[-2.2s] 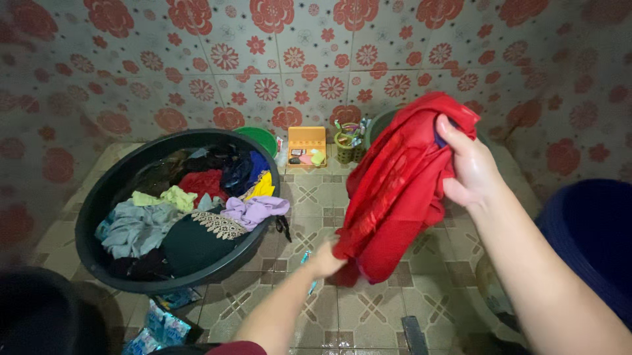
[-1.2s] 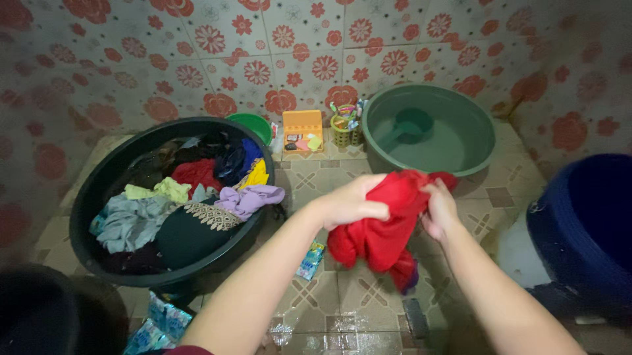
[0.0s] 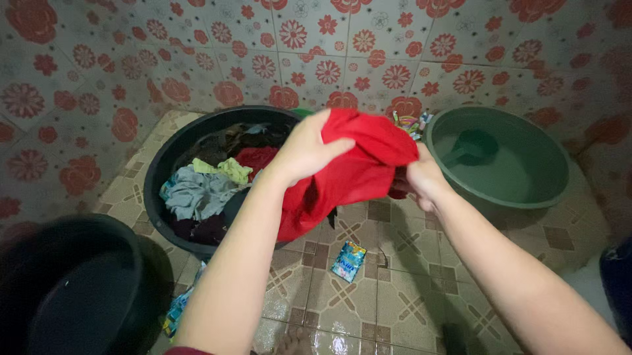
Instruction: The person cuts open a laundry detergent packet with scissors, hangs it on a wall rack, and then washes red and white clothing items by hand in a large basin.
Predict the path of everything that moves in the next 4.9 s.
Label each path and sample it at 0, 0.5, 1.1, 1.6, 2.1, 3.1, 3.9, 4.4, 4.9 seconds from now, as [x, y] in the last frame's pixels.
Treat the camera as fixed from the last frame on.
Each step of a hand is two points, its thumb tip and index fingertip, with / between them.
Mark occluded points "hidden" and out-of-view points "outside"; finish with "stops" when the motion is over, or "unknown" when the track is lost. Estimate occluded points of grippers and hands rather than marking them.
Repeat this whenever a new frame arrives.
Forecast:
red shirt with purple collar: [346, 168] [406, 209] [398, 279] [402, 263] [415, 255] [415, 255] [415, 255] [415, 255] [431, 253]
blue detergent packet: [349, 261] [349, 261] [349, 261] [349, 261] [394, 255] [408, 261] [391, 289] [360, 261] [360, 261]
scrub brush: [454, 339] [454, 339] [454, 339] [454, 339] [454, 339] [454, 339] hidden hidden [455, 288]
left hand: [351, 145]/[351, 120] [386, 202]/[396, 177] [350, 296]/[342, 288] [348, 272]/[338, 260] [390, 253]/[394, 249] [410, 257]/[408, 261] [391, 278]/[387, 282] [405, 311]/[414, 289] [410, 346]/[405, 305]
right hand: [398, 151]/[395, 144] [451, 175]/[452, 166] [424, 291]/[430, 272] [392, 301]/[395, 281] [400, 256]/[400, 254] [413, 257]/[412, 249] [404, 279]/[403, 287] [433, 328]/[450, 319] [449, 292]/[453, 290]

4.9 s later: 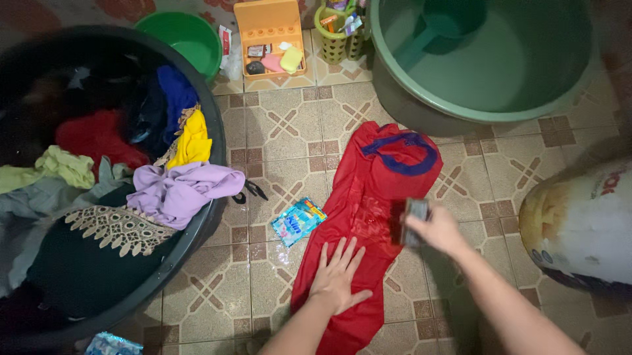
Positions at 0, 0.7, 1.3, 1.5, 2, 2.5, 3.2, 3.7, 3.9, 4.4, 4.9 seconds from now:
red shirt with purple collar: [367, 227] [363, 200] [360, 204] [359, 205] [365, 204] [360, 202] [339, 186] [342, 191] [347, 185] [382, 345] outside
scrub brush: [414, 222] [359, 223] [395, 169] [353, 220] [416, 148] [440, 163] [339, 191] [398, 138] [436, 171] [486, 194] [486, 194]
left hand: [370, 295]/[360, 247] [366, 308]/[363, 258] [357, 325]/[360, 268] [353, 327]/[363, 274] [351, 327]/[361, 274] [339, 307]/[344, 290] [335, 299]/[331, 262] [331, 284]/[331, 264] [333, 266]/[327, 237] [394, 210]/[389, 170] [399, 276]/[432, 255]
right hand: [408, 220]/[412, 212] [392, 181]/[397, 185] [384, 171]/[383, 153] [369, 203]/[370, 195] [389, 168]/[388, 163] [428, 166]/[436, 155] [341, 207]/[328, 196] [382, 154]/[379, 145] [423, 183]/[415, 159] [390, 224]/[390, 196] [456, 142]/[353, 155]

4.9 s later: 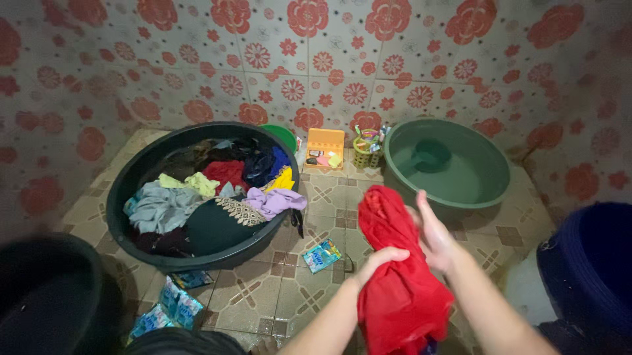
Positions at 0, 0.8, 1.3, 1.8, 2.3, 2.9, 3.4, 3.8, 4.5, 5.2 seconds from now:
red shirt with purple collar: [400, 276] [426, 301] [443, 265] [456, 266] outside hidden hidden hidden hidden hidden
large black basin of laundry: [202, 195] [202, 195] [202, 195] [202, 195] [202, 195] [202, 195] [214, 181] [210, 189] [208, 191] [212, 187]
left hand: [399, 254]/[414, 258] [438, 250]/[437, 247] [438, 227]/[431, 222] [464, 241]/[460, 231] outside/[631, 252] [399, 239]/[385, 211] [261, 229]/[250, 214] [267, 235]/[249, 220] stops
right hand: [419, 199]/[384, 207] [382, 219]/[386, 209] [441, 308]/[441, 240] [436, 298]/[438, 257] outside [426, 194]/[420, 185] [299, 231]/[293, 221] [306, 223]/[308, 219] [285, 214]/[279, 215] [320, 253]/[319, 252]

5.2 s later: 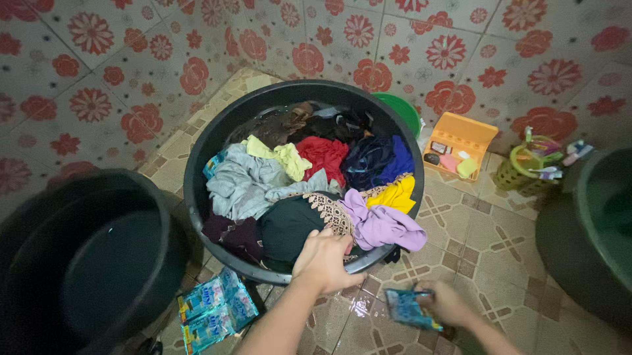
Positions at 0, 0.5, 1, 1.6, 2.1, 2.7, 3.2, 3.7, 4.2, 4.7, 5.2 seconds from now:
blue detergent packet: [412, 309] [398, 178] [589, 308] stops
large black basin of laundry: [304, 182] [301, 185] [295, 190] [309, 205] [375, 275] [425, 302] stops
dark red garment: [322, 158] [322, 158] [322, 158] [322, 158] [322, 158] [322, 158] [322, 158] [441, 286] [479, 328] [404, 302] [395, 292]
left hand: [363, 280]/[347, 255] [368, 282]/[348, 261] [332, 253]/[327, 230] [342, 286]/[337, 269] outside [386, 305]/[396, 273] [379, 286]/[372, 269] [386, 300]/[382, 273] [463, 351]/[469, 293] [404, 314]/[409, 280] [400, 277]/[399, 263]
right hand: [418, 305]/[416, 301] [434, 187]/[434, 168] [346, 277]/[342, 270] [361, 305]/[357, 297] outside outside/[450, 329] [377, 293]/[380, 271] [423, 309]/[431, 299] [511, 335]/[529, 351] [413, 354]/[434, 297] [405, 296]/[422, 276]

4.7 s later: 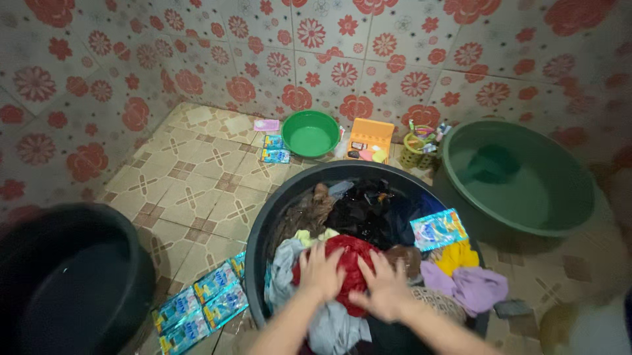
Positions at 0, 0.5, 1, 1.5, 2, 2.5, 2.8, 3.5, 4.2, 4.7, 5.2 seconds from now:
blue detergent packet: [438, 229] [438, 229] [438, 229] [438, 229] [438, 229] [438, 229] [438, 229] [444, 229] [381, 245] [365, 239] [379, 232]
scrub brush: [512, 309] [512, 309] [512, 309] [512, 309] [516, 315] [519, 319] [521, 322] [521, 250] [408, 202] [389, 192] [423, 194]
dark red garment: [344, 266] [337, 255] [341, 250] [387, 225] [356, 210] [349, 250] stops
left hand: [341, 272]/[341, 246] [338, 248]/[337, 238] [346, 212]/[336, 211] [344, 201]/[346, 192] [350, 231]/[351, 231] [521, 311]/[525, 282] [526, 298]/[539, 279] [433, 220]/[428, 212] [366, 215]/[366, 214] [362, 207]/[366, 205] [387, 228]/[389, 204]
right hand: [349, 295]/[358, 253] [344, 261]/[355, 243] [362, 236]/[357, 228] [401, 138]/[404, 127] [391, 247]/[392, 234] [503, 301]/[506, 300] [492, 316]/[513, 301] [508, 264]/[520, 254] [380, 227]/[379, 193] [371, 223]/[367, 189] [403, 210]/[405, 180]

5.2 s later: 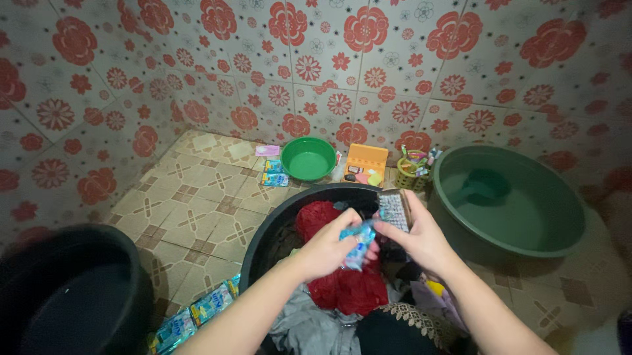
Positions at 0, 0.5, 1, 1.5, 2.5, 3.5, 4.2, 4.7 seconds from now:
blue detergent packet: [357, 245] [374, 229] [379, 236] [373, 240] [367, 234] [367, 237] [287, 257] [287, 257]
scrub brush: [393, 211] [397, 216] [409, 219] [398, 230] [391, 229] [393, 228] [371, 265] [319, 294]
dark red garment: [342, 271] [342, 271] [342, 271] [342, 271] [342, 271] [342, 271] [342, 271] [336, 258]
left hand: [365, 242]/[368, 221] [376, 246]/[368, 209] [380, 251]/[377, 228] [379, 246]/[375, 240] [373, 236]/[373, 235] [380, 234]/[378, 238] [357, 312]/[361, 284] [350, 331]/[346, 327]
right hand: [379, 226]/[382, 199] [384, 232]/[386, 199] [388, 245]/[398, 191] [384, 246]/[381, 215] [378, 237]/[376, 226] [380, 243]/[378, 221] [377, 245]/[363, 244] [332, 303]/[312, 289]

